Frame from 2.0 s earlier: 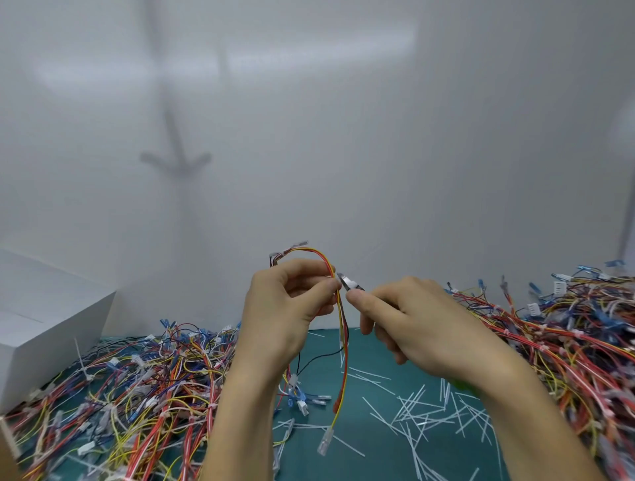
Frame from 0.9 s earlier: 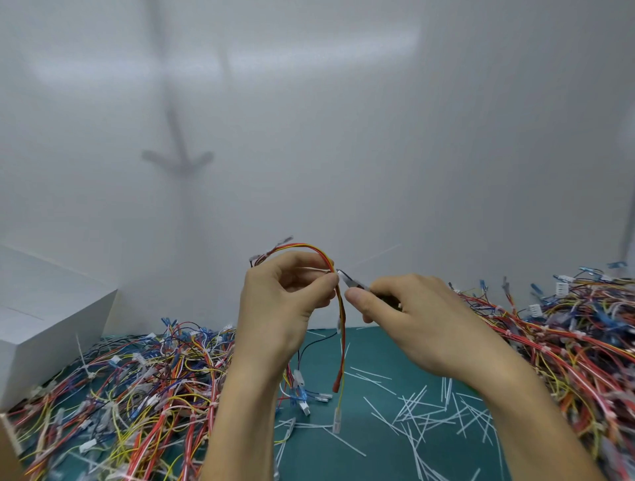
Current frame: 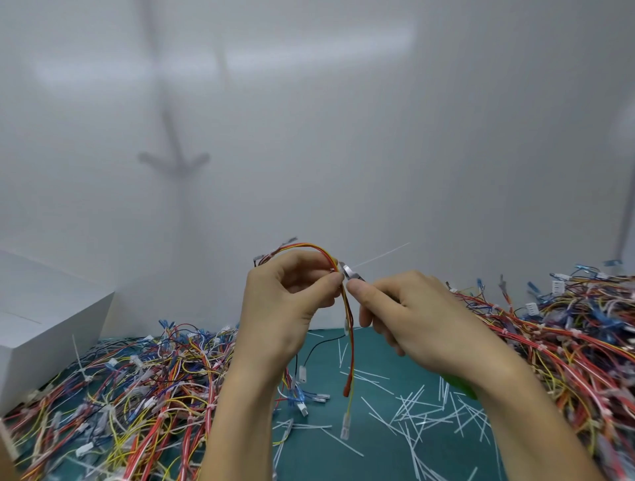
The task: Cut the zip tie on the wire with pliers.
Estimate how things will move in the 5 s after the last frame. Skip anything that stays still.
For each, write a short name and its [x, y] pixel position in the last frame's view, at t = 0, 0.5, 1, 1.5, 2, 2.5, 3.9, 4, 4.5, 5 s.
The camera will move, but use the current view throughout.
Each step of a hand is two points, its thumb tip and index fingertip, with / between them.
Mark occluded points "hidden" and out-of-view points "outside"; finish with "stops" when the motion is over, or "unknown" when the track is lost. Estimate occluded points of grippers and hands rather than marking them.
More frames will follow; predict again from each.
green-handled cutting pliers: [397, 322] [399, 324] [396, 322] [407, 319] [408, 324] [403, 328] [442, 286] [437, 285] [418, 284] [364, 364]
multicolored wire harness: [286, 253] [290, 257] [289, 257] [294, 254] [292, 254] [287, 252] [364, 282] [362, 281] [347, 285] [317, 348]
left hand: [340, 276]/[338, 269] [340, 278]/[335, 274] [343, 283]/[337, 276] [349, 277]/[345, 269] [344, 280]/[340, 273] [335, 278]/[332, 268] [271, 367]/[257, 376] [276, 367]/[266, 379] [297, 332]/[299, 360] [305, 260]/[316, 285]
right hand: [348, 274]/[369, 329] [342, 277]/[365, 331] [338, 277]/[370, 325] [347, 273]/[375, 324] [348, 277]/[373, 332] [344, 281]/[368, 340] [408, 247]/[409, 267] [403, 249]/[404, 268] [379, 259]/[382, 271] [330, 382]/[354, 381]

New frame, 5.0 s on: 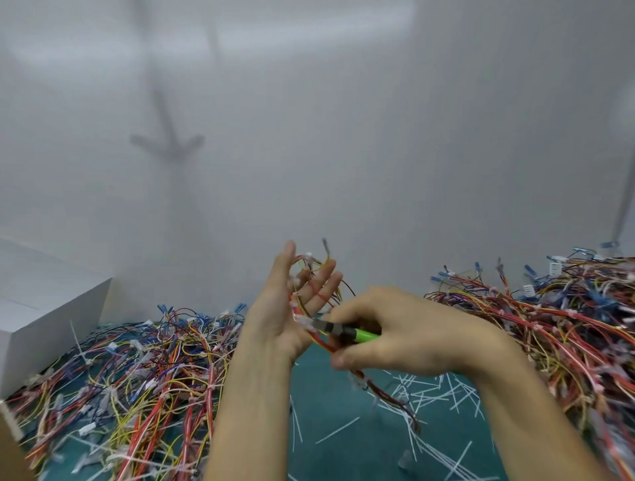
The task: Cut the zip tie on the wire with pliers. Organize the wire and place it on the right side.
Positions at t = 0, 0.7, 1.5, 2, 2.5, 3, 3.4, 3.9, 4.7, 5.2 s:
green-handled cutting pliers: [363, 337] [416, 364] [403, 379] stops
multicolored wire harness: [316, 327] [276, 276] [299, 272] [408, 295] [384, 280] [392, 281] [407, 275] [415, 269] [401, 272] [361, 258]
left hand: [303, 242]/[315, 266] [296, 252]/[305, 230] [319, 261]/[331, 219] [390, 336]/[369, 292] [328, 235]/[323, 213] [281, 210]/[296, 210] [301, 215]/[313, 209] [309, 252]/[309, 219] [411, 289]/[405, 280] [363, 251]/[355, 230]
right hand: [329, 360]/[353, 358] [372, 337]/[395, 326] [374, 272]/[354, 304] [391, 251]/[368, 235] [369, 241]/[368, 222] [362, 240]/[361, 218] [375, 232]/[379, 216] [394, 221]/[401, 207] [385, 224]/[388, 217] [366, 243]/[358, 230]

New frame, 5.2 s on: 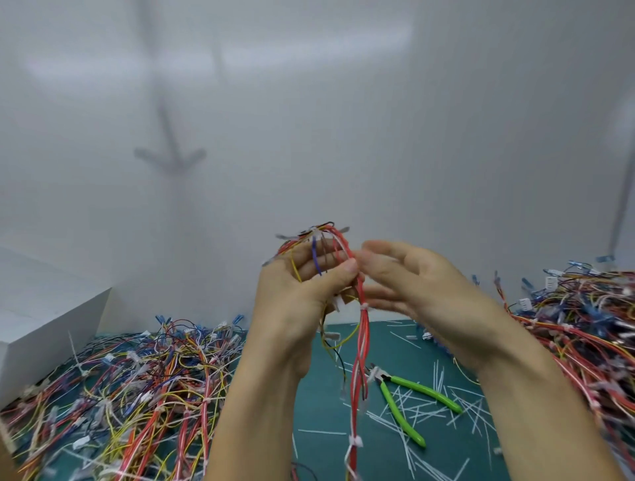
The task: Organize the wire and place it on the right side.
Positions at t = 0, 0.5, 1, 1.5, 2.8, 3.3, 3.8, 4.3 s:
multicolored wire harness: [355, 273] [342, 259] [371, 252] [407, 261] [394, 242] [401, 245] [332, 289] [327, 287]
left hand: [358, 266]/[350, 246] [312, 236]/[307, 224] [328, 226]/[358, 236] [420, 378]/[419, 349] [311, 283]/[332, 293] [328, 331]/[350, 315] [293, 239]/[324, 251] [343, 280]/[340, 237]
right hand: [359, 259]/[353, 245] [339, 284]/[315, 303] [361, 252]/[336, 255] [400, 219]/[378, 226] [423, 218]/[397, 205] [410, 226]/[385, 216] [334, 316]/[318, 320] [360, 251]/[345, 232]

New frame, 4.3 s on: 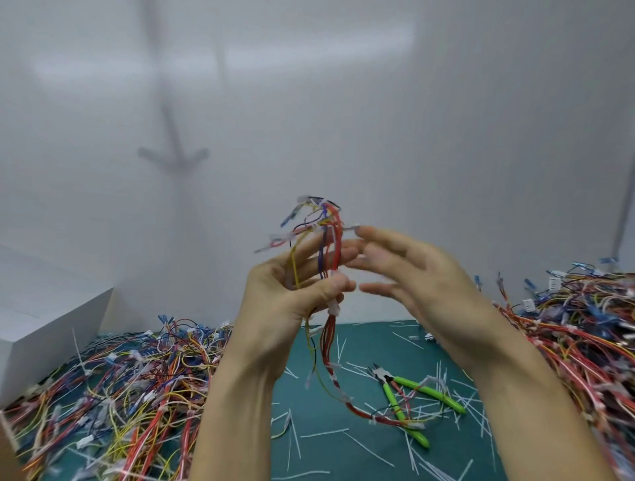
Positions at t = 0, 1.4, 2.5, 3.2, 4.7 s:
multicolored wire harness: [332, 288] [378, 287] [390, 256] [382, 250] [350, 286]
left hand: [348, 280]/[346, 237] [350, 329]/[383, 299] [301, 288]/[318, 291] [281, 267]/[300, 269] [362, 274]/[356, 248]
right hand: [365, 251]/[349, 232] [396, 232]/[382, 216] [435, 224]/[432, 212] [427, 225]/[421, 212] [371, 233]/[365, 224]

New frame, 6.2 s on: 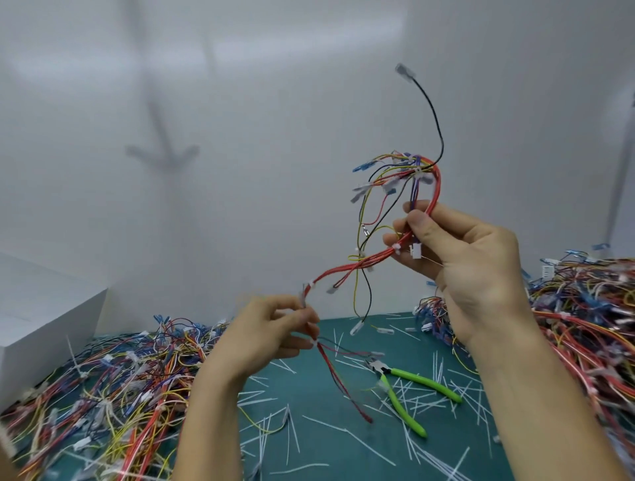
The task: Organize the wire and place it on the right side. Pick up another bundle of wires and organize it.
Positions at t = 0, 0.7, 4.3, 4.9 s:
left hand: [310, 311]/[316, 324] [289, 282]/[311, 268] [309, 303]/[318, 303] [219, 370]/[209, 367]
right hand: [412, 215]/[405, 206] [409, 214]/[401, 201] [329, 276]/[319, 284] [340, 242]/[391, 298]

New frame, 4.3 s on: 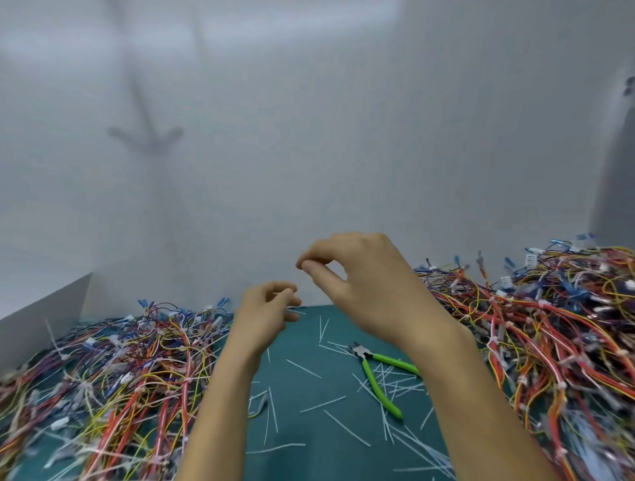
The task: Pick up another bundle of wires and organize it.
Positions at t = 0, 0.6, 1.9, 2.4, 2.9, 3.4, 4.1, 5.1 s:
multicolored wire harness with long zip ties: hidden hidden [340, 270] [392, 248] [411, 252] [322, 242] [292, 307] [287, 305]
left hand: [290, 288]/[300, 288] [201, 354]/[191, 350] [348, 254]/[346, 228] [302, 244]/[312, 234] [363, 348]/[354, 353] [322, 257]/[323, 256] [286, 320]/[292, 319] [274, 266]/[278, 266]
right hand: [305, 259]/[296, 267] [315, 224]/[366, 280] [335, 218]/[333, 216] [401, 184]/[405, 177] [420, 181]/[424, 180] [353, 208]/[357, 220] [325, 272]/[325, 280] [272, 309]/[273, 325]

